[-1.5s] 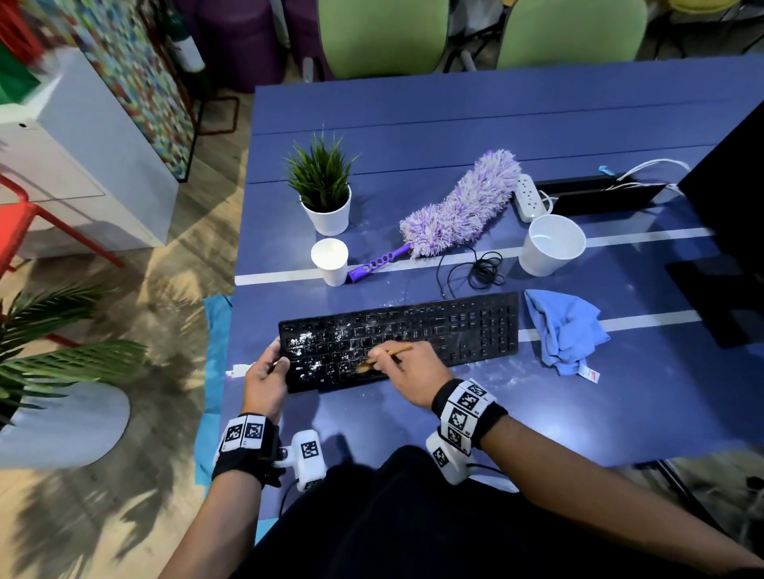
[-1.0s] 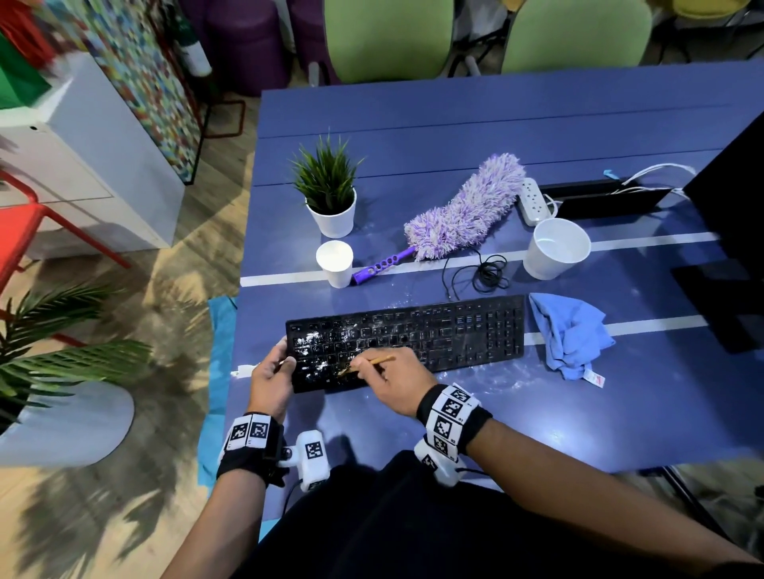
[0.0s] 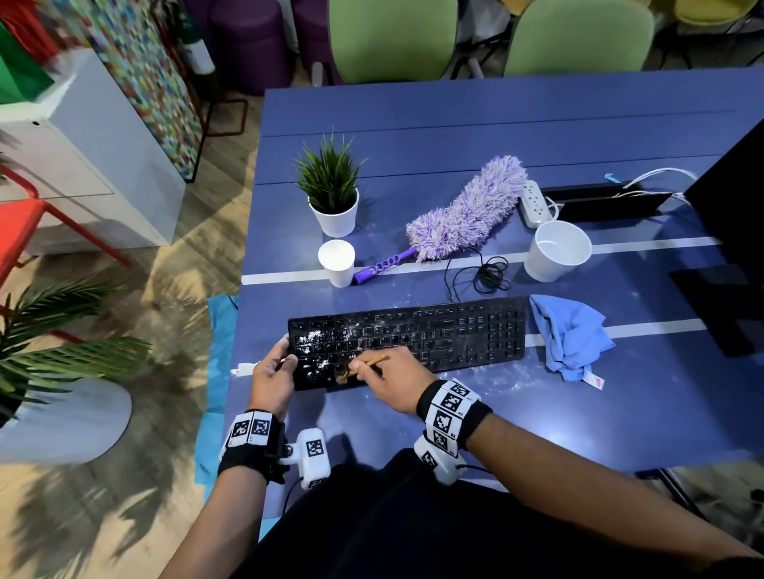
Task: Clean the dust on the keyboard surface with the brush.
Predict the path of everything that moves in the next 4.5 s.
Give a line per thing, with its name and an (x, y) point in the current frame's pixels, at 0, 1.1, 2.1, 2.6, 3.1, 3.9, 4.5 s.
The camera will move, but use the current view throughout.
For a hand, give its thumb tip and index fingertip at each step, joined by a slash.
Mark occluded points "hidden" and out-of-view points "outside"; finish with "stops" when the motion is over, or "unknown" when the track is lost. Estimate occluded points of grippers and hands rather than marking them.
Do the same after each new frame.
small wooden-handled brush: (364, 367) (384, 352) (386, 364) (383, 346) (381, 349) (394, 348) (395, 359)
left hand: (297, 360)/(303, 336) (292, 364)/(296, 338) (292, 364)/(293, 340) (290, 362)/(292, 337) (300, 368)/(307, 343) (306, 367)/(317, 346) (306, 370)/(315, 348)
right hand: (356, 357)/(352, 367) (378, 342)/(372, 350) (380, 356)/(379, 369) (372, 338)/(367, 350) (373, 340)/(370, 352) (388, 341)/(382, 350) (387, 348)/(385, 363)

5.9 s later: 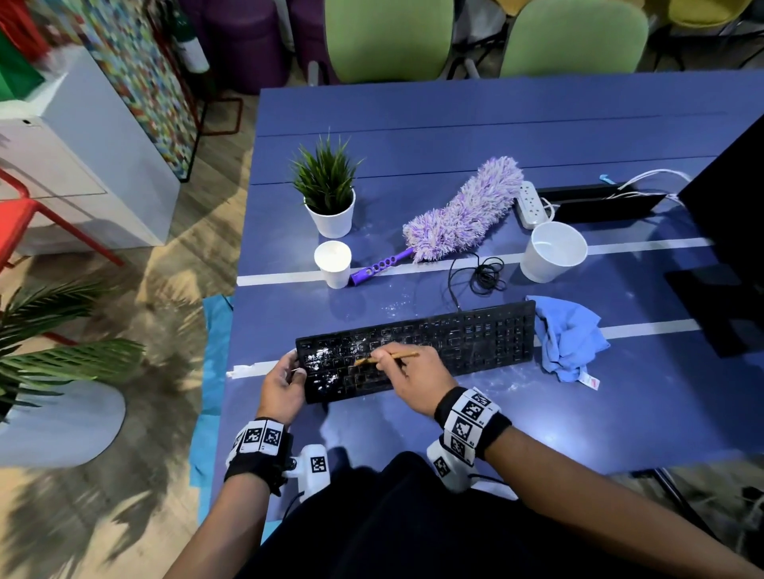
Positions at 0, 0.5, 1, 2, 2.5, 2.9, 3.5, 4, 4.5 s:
small wooden-handled brush: (386, 357) (380, 351) (387, 339) (385, 347) (378, 357) (365, 365) (349, 381) (345, 381) (357, 376)
right hand: (381, 349)/(374, 358) (375, 344)/(371, 353) (385, 330)/(377, 335) (381, 339)/(373, 345) (374, 352)/(367, 357) (357, 360)/(351, 365) (342, 378)/(333, 378) (337, 378)/(330, 377) (352, 373)/(346, 379)

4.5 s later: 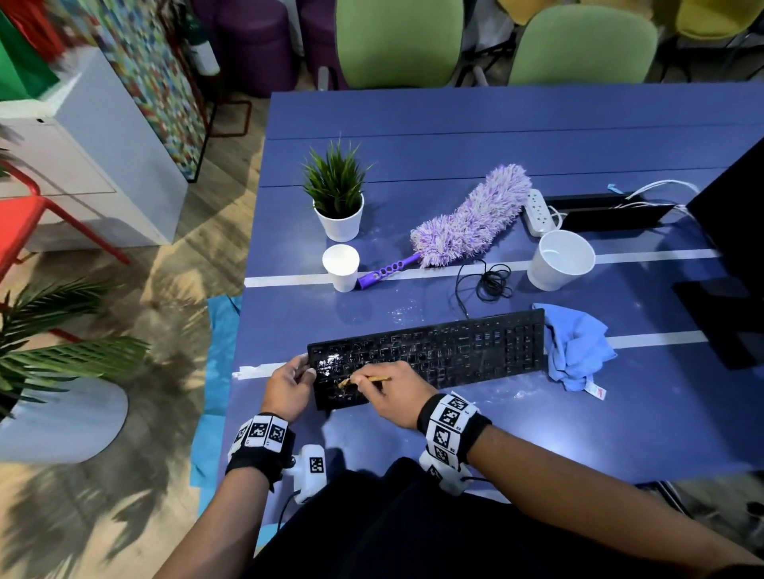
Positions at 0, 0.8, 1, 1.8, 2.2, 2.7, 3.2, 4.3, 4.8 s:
small wooden-handled brush: (364, 380) (364, 389) (357, 391) (364, 379) (368, 365) (372, 357) (346, 346) (353, 340) (354, 338)
left hand: (310, 373)/(315, 360) (310, 375)/(318, 360) (310, 377)/(318, 362) (312, 377)/(314, 365) (318, 382)/(322, 367) (329, 398)/(330, 368) (328, 392)/(333, 370) (323, 401)/(330, 383) (322, 400)/(330, 383)
right hand: (359, 377)/(352, 383) (358, 382)/(354, 390) (349, 387)/(347, 394) (358, 375)/(350, 380) (362, 357)/(357, 363) (368, 348)/(363, 361) (340, 339)/(340, 353) (351, 331)/(348, 347) (353, 327)/(348, 343)

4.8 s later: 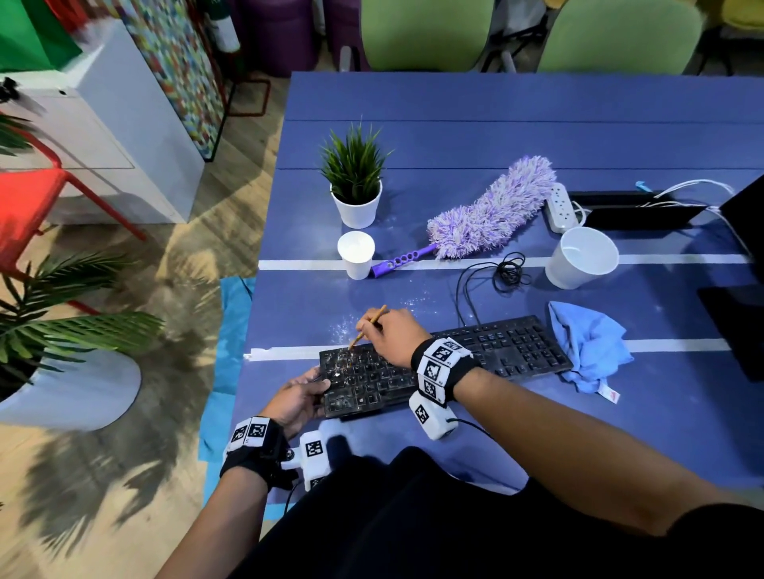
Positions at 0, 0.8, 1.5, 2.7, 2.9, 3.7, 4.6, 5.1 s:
small wooden-handled brush: (366, 327) (365, 327) (361, 339) (364, 329) (374, 326) (366, 333) (358, 342) (367, 329)
right hand: (367, 315)/(360, 331) (358, 320)/(357, 337) (358, 328)/(353, 344) (356, 317)/(356, 337) (365, 315)/(371, 335) (356, 326)/(362, 339) (352, 338)/(352, 350) (359, 325)/(362, 338)

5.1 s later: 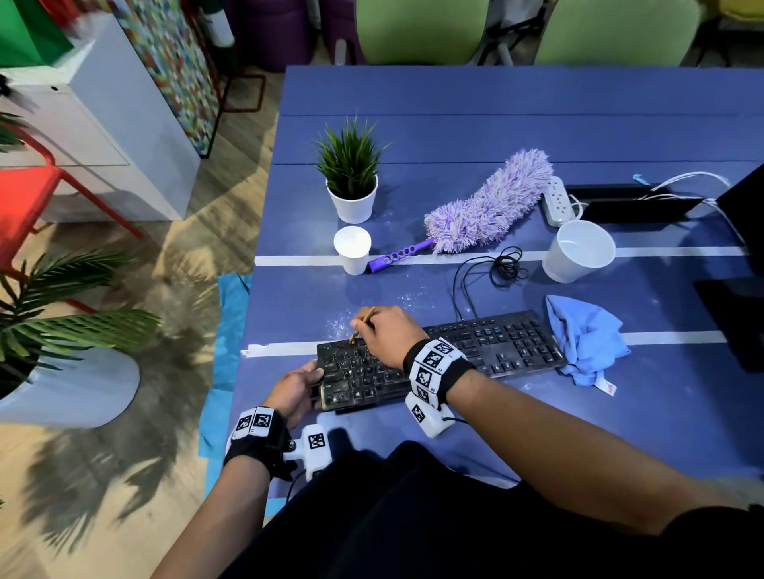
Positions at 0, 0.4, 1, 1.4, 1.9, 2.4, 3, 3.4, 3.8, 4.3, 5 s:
small wooden-handled brush: (363, 324) (351, 328) (363, 316) (373, 324) (383, 321) (389, 328) (419, 309) (431, 313) (436, 315) (439, 311) (415, 311)
right hand: (355, 320)/(358, 333) (345, 318)/(344, 332) (356, 313)/(356, 326) (371, 318)/(368, 332) (382, 312)/(378, 326) (388, 315)/(384, 331) (414, 302)/(409, 318) (428, 299)/(424, 320) (434, 301)/(428, 318) (437, 298)/(433, 316) (408, 306)/(407, 320)

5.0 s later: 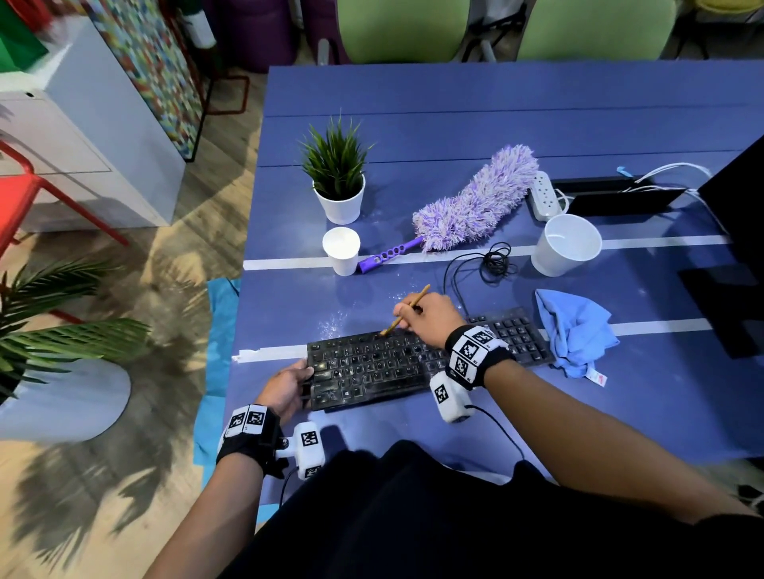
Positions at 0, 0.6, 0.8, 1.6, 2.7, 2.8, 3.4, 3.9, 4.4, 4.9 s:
small wooden-handled brush: (406, 310) (350, 368) (355, 358) (415, 339) (388, 336) (391, 334) (446, 314) (459, 312) (453, 323) (436, 321)
left hand: (310, 374)/(323, 361) (312, 375)/(328, 361) (311, 375)/(328, 362) (310, 373)/(323, 359) (306, 359)/(320, 345) (305, 360)/(319, 345) (306, 363)/(318, 347) (302, 359)/(316, 341) stops
right hand: (398, 305)/(398, 320) (344, 356)/(344, 369) (350, 349)/(347, 362) (409, 324)/(422, 343) (378, 323)/(393, 344) (382, 321)/(391, 342) (441, 297)/(443, 320) (452, 302)/(447, 318) (449, 308)/(446, 328) (430, 308)/(427, 326)

